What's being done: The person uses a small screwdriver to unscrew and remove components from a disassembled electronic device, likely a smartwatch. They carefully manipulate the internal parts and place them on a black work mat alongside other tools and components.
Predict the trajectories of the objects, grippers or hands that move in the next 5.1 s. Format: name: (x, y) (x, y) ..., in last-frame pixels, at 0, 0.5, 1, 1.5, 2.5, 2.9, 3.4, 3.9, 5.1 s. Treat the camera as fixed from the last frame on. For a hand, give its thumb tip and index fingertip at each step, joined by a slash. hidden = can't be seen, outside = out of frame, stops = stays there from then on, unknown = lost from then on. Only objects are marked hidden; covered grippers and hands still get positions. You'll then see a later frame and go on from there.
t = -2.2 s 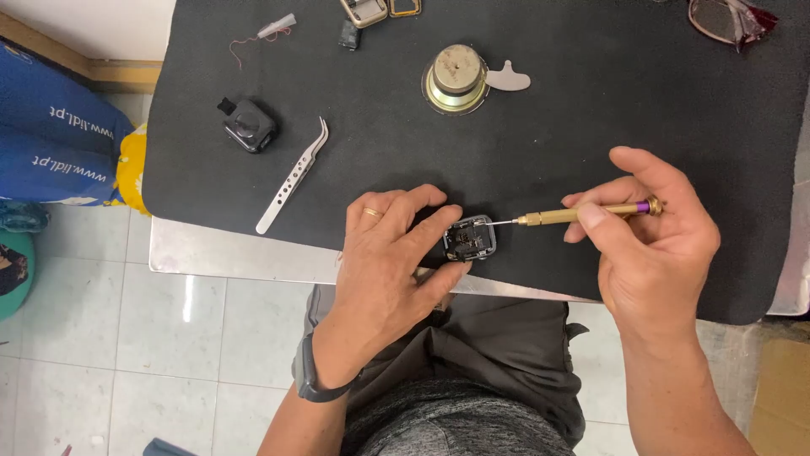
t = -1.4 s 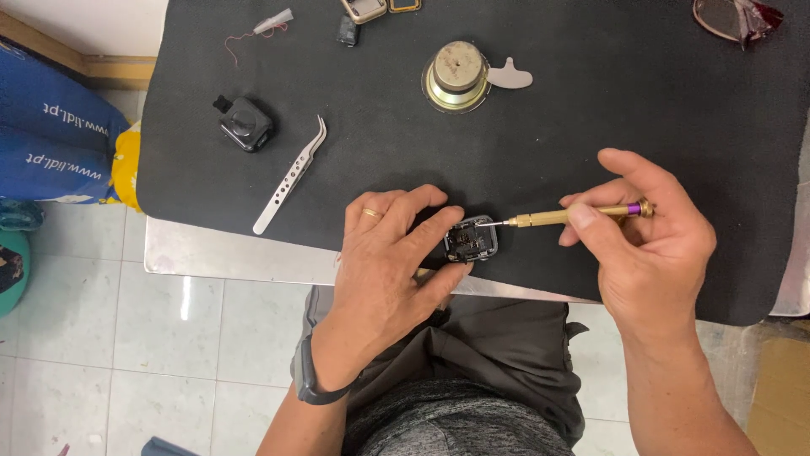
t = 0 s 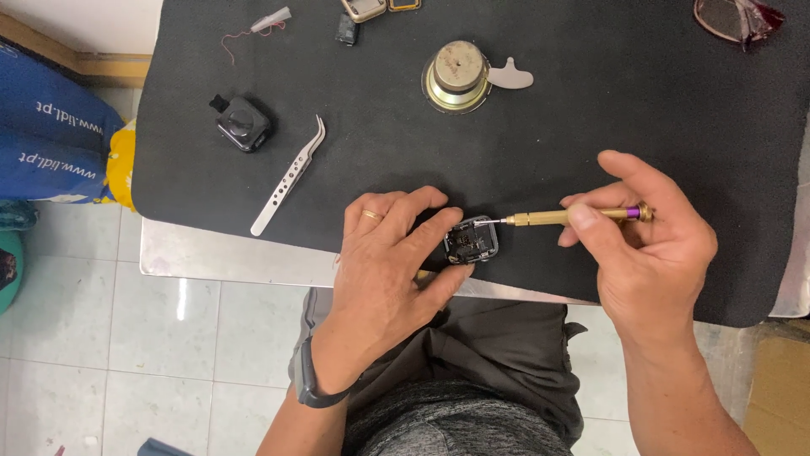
gold precision screwdriver: (566, 217) (565, 218) (565, 218) (566, 224) (577, 222) (636, 171) (597, 200) (588, 205) (609, 181)
left hand: (470, 260)/(456, 216) (469, 259)/(454, 217) (469, 260)/(454, 215) (469, 259)/(453, 216) (471, 266)/(461, 219) (482, 143)/(491, 144) (510, 160)/(512, 145) (514, 152)/(520, 141) (527, 163)/(530, 154)
right hand: (578, 205)/(604, 158) (576, 206)/(606, 156) (577, 206)/(607, 156) (579, 211)/(608, 169) (605, 206)/(623, 155) (668, 169)/(714, 114) (616, 206)/(637, 196) (604, 205)/(614, 202) (638, 188)/(657, 153)

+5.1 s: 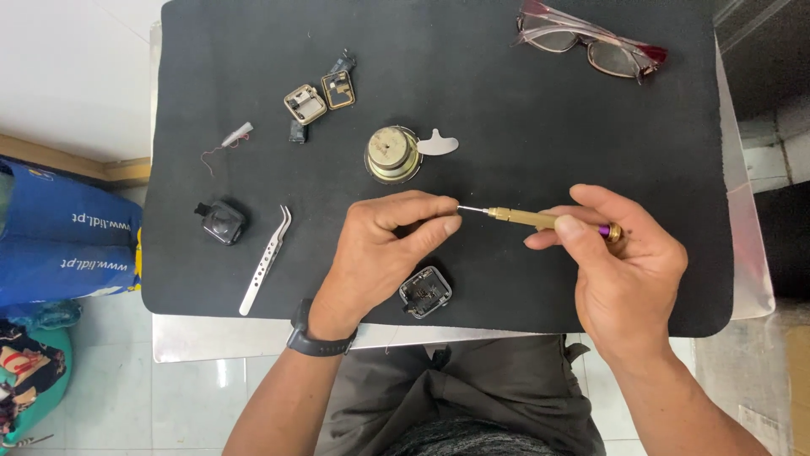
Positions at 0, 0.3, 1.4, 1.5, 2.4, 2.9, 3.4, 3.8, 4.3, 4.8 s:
gold precision screwdriver: (540, 220) (537, 218) (545, 220) (555, 219) (557, 209) (559, 208) (559, 208) (553, 206) (549, 197) (548, 196)
left hand: (456, 221)/(460, 211) (452, 217)/(458, 206) (456, 218)/(460, 219) (462, 222)/(466, 225) (467, 233)/(473, 224) stops
right hand: (565, 223)/(575, 189) (564, 221)/(569, 190) (576, 217)/(580, 187) (590, 211)/(597, 180) (590, 170)/(590, 142) (594, 169)/(594, 142) (592, 168)/(594, 139) (585, 174)/(583, 135) (547, 174)/(570, 117) (540, 176)/(565, 123)

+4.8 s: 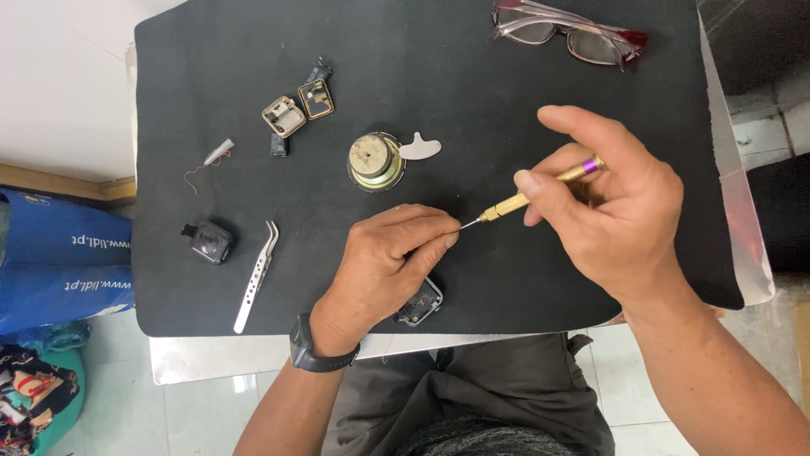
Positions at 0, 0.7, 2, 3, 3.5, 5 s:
right hand: (522, 174)/(543, 118) (512, 192)/(533, 129) (525, 184)/(542, 135) (528, 180)/(549, 133) (529, 180)/(549, 135) (525, 191)/(549, 130)

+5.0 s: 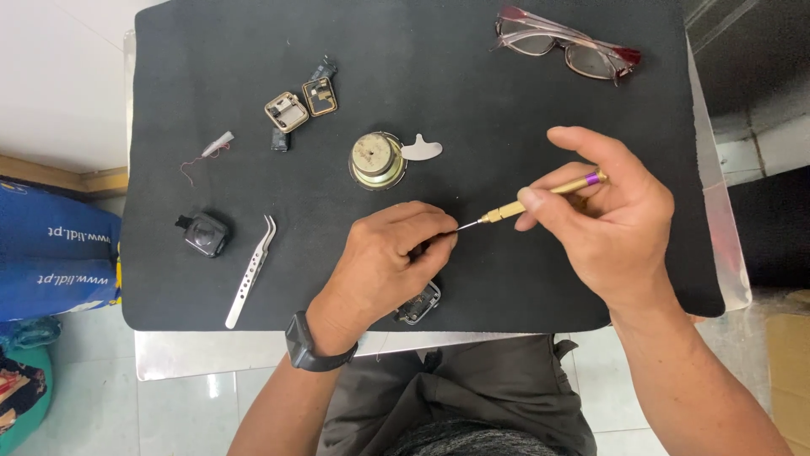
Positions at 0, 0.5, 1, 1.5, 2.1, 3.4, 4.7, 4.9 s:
gold precision screwdriver: (530, 204) (545, 192) (538, 251) (535, 258) (536, 274) (527, 276) (519, 302) (515, 310)
left hand: (448, 231)/(455, 230) (429, 221)/(443, 220) (429, 329)/(393, 282) (415, 314)/(408, 296) (417, 318)/(402, 292) (431, 318)/(397, 284) (434, 310)/(405, 281) (434, 308)/(407, 277)
right hand: (524, 193)/(550, 136) (546, 177)/(566, 125) (547, 238)/(573, 194) (547, 246)/(572, 202) (549, 260)/(572, 218) (537, 259)/(559, 224) (524, 279)/(551, 258) (515, 280)/(533, 267)

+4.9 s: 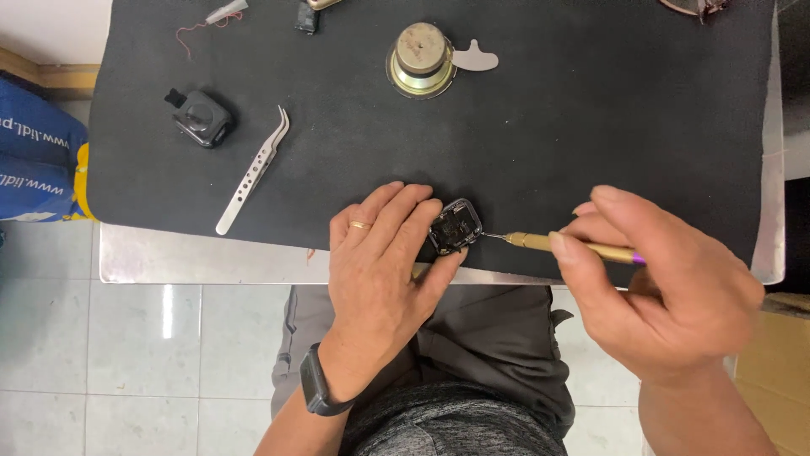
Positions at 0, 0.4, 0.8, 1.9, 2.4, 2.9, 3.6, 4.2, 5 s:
gold precision screwdriver: (567, 246) (557, 243) (552, 241) (566, 227) (567, 215) (564, 218) (568, 220) stops
right hand: (571, 213)/(603, 196) (552, 211)/(572, 194) (547, 211)/(568, 190) (572, 197)/(609, 157) (582, 192)/(615, 140) (574, 201)/(615, 144) (579, 204)/(624, 147) (580, 208)/(624, 153) (586, 223)/(645, 149)

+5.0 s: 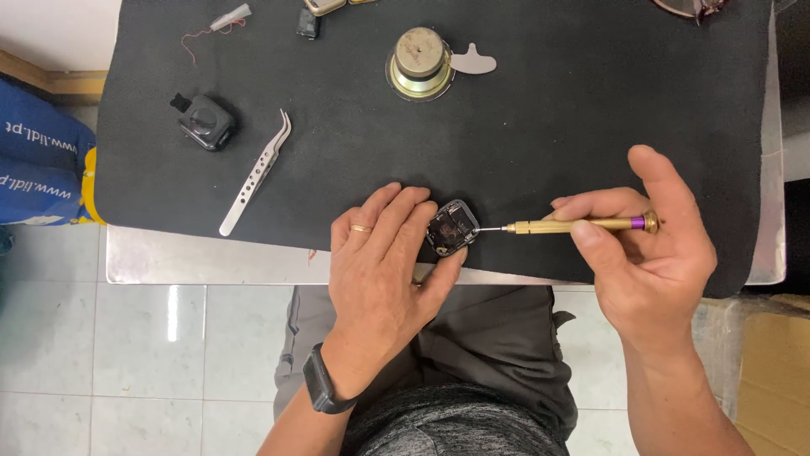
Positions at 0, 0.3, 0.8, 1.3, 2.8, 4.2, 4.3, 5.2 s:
gold precision screwdriver: (567, 225) (566, 213) (540, 201) (535, 202) (537, 212) (544, 204) (543, 201) (542, 188)
right hand: (583, 223)/(641, 149) (584, 212)/(637, 137) (552, 204)/(592, 129) (547, 201)/(585, 129) (549, 211)/(590, 146) (556, 184)/(588, 132) (552, 176)/(578, 131) (552, 163)/(568, 116)

